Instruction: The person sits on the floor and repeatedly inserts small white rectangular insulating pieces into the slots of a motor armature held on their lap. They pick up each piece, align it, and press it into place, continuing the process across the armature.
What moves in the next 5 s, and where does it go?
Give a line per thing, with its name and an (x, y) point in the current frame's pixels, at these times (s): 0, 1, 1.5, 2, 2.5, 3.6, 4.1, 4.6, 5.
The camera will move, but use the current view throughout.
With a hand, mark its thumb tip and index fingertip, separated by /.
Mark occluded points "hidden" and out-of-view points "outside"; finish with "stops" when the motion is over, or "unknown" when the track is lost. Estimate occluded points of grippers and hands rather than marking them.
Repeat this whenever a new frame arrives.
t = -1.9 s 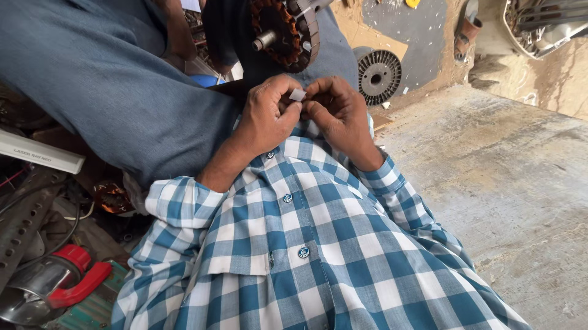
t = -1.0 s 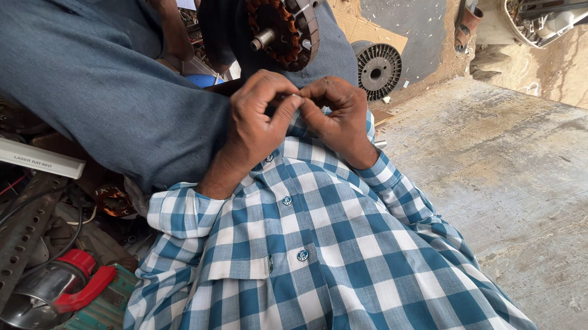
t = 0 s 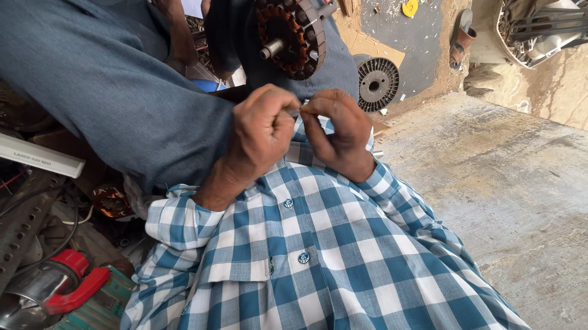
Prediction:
motor armature with copper windings: (290, 39) (290, 39) (290, 39) (280, 30) (273, 35) (278, 27) (281, 24) (280, 25) (282, 20)
small white insulating piece: (301, 109) (304, 104) (300, 101) (294, 35) (280, 40) (293, 31) (297, 27) (296, 27) (302, 25)
left hand: (285, 104)/(292, 105) (304, 116)/(304, 106) (299, 108)/(296, 97) (287, 40)/(286, 29) (281, 57)/(268, 29) (284, 68)/(288, 29) (291, 67)/(293, 29) (293, 62)/(283, 23) (297, 59)/(293, 25)
right hand: (305, 110)/(308, 105) (311, 103)/(314, 100) (309, 104)/(311, 102) (304, 61)/(304, 33) (299, 60)/(298, 35) (306, 55)/(309, 26) (312, 51)/(314, 23) (308, 53)/(309, 21) (314, 49)/(319, 25)

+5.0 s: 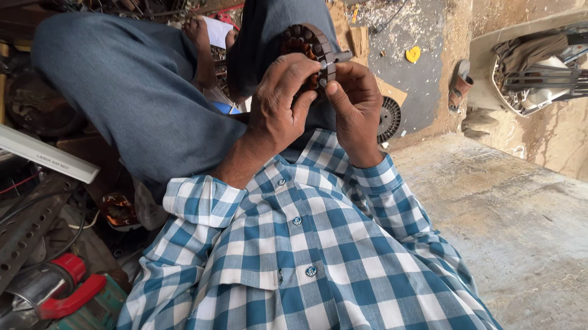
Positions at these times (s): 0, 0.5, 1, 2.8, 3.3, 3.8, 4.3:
motor armature with copper windings: (309, 59) (304, 60) (308, 57) (311, 61) (312, 72) stops
small white insulating piece: hidden hidden hidden hidden hidden (278, 56) (321, 133)
right hand: (332, 85)/(337, 65) (326, 87)/(330, 68) (328, 82)/(334, 62) (374, 56)/(379, 37) (378, 84)/(383, 72) (347, 131)/(348, 124) (326, 140)/(323, 134)

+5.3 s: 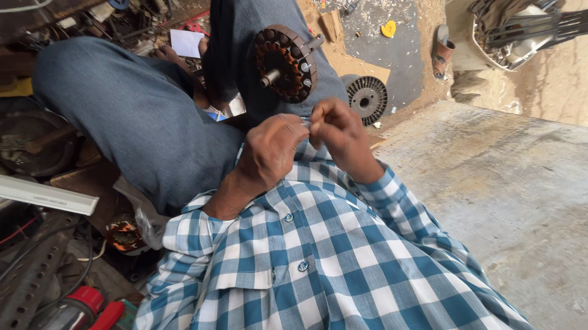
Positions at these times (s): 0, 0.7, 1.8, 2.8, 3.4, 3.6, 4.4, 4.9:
motor armature with copper windings: (285, 64) (280, 56) (281, 66) (269, 62) (273, 59) (270, 61) (267, 52) (264, 60)
small white insulating piece: (306, 123) (290, 81) (283, 66) (276, 72) (288, 66) (284, 65) (279, 57) (275, 64)
left hand: (304, 130)/(303, 126) (280, 79)/(285, 69) (276, 61)/(275, 55) (274, 75)/(268, 62) (282, 69)/(280, 59) (276, 69)/(276, 63) (271, 87)/(272, 46) (269, 100)/(275, 65)
right hand: (315, 126)/(316, 121) (285, 91)/(300, 51) (290, 103)/(306, 66) (289, 96)/(290, 67) (294, 92)/(294, 66) (289, 95)/(289, 66) (287, 82)/(287, 45) (282, 97)/(285, 55)

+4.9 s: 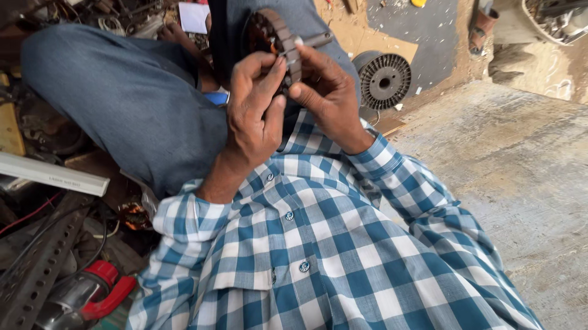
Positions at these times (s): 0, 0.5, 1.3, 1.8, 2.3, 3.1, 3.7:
motor armature with copper windings: (274, 50) (274, 46) (298, 39) (276, 46) (241, 47) (266, 49) (280, 51)
small white insulating piece: (284, 57) (285, 54) (308, 30) (282, 33) hidden hidden hidden
left hand: (278, 93)/(284, 59) (275, 93)/(277, 51) (295, 66)/(303, 38) (294, 77)/(275, 35) (255, 97)/(230, 59) (287, 103)/(273, 63) (304, 94)/(292, 59)
right hand: (292, 90)/(297, 44) (293, 80)/(307, 38) (315, 67)/(316, 38) (293, 65)/(300, 33) (245, 91)/(262, 43) (283, 91)/(290, 61) (305, 89)/(313, 61)

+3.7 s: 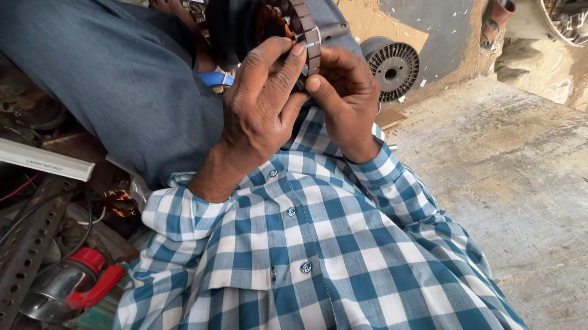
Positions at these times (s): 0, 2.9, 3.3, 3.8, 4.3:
motor armature with copper windings: (288, 39) (305, 47) (300, 50) stops
small white insulating piece: hidden (266, 15) (323, 106) (312, 112) hidden
left hand: (311, 87)/(302, 51) (251, 9)/(249, 4) (316, 104)/(316, 100) (310, 109)/(303, 109) (308, 145)/(301, 139)
right hand: (313, 81)/(323, 52) (325, 83)/(342, 38) (324, 112)/(334, 106) (314, 115)/(319, 113) (314, 137)/(313, 132)

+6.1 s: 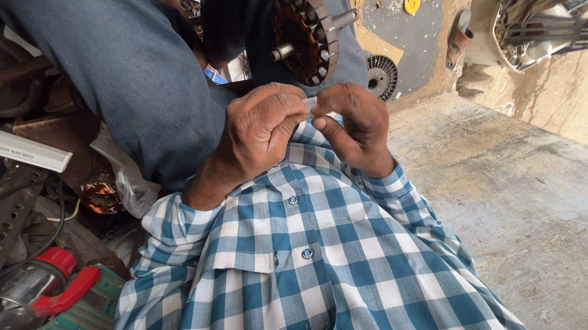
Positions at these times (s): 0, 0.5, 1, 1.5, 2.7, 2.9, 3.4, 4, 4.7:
motor armature with copper windings: (306, 39) (306, 39) (302, 31) (300, 33) (295, 37) (296, 36) (294, 37) (294, 33) (300, 30)
small white insulating piece: (310, 105) (306, 51) (304, 45) (302, 39) (303, 42) (304, 39) (303, 43) (303, 40) (316, 35)
left hand: (309, 110)/(306, 107) (301, 52)/(300, 44) (307, 27)/(301, 27) (294, 38)/(293, 30) (290, 63)/(301, 45) (293, 58)/(305, 41) (287, 62)/(297, 41) (294, 61)/(300, 36) (300, 63)/(311, 36)
right hand: (314, 120)/(320, 111) (335, 70)/(345, 53) (315, 67)/(319, 34) (313, 69)/(319, 33) (311, 72)/(319, 48) (310, 71)/(318, 48) (311, 72)/(317, 30) (307, 76)/(314, 28) (326, 66)/(331, 37)

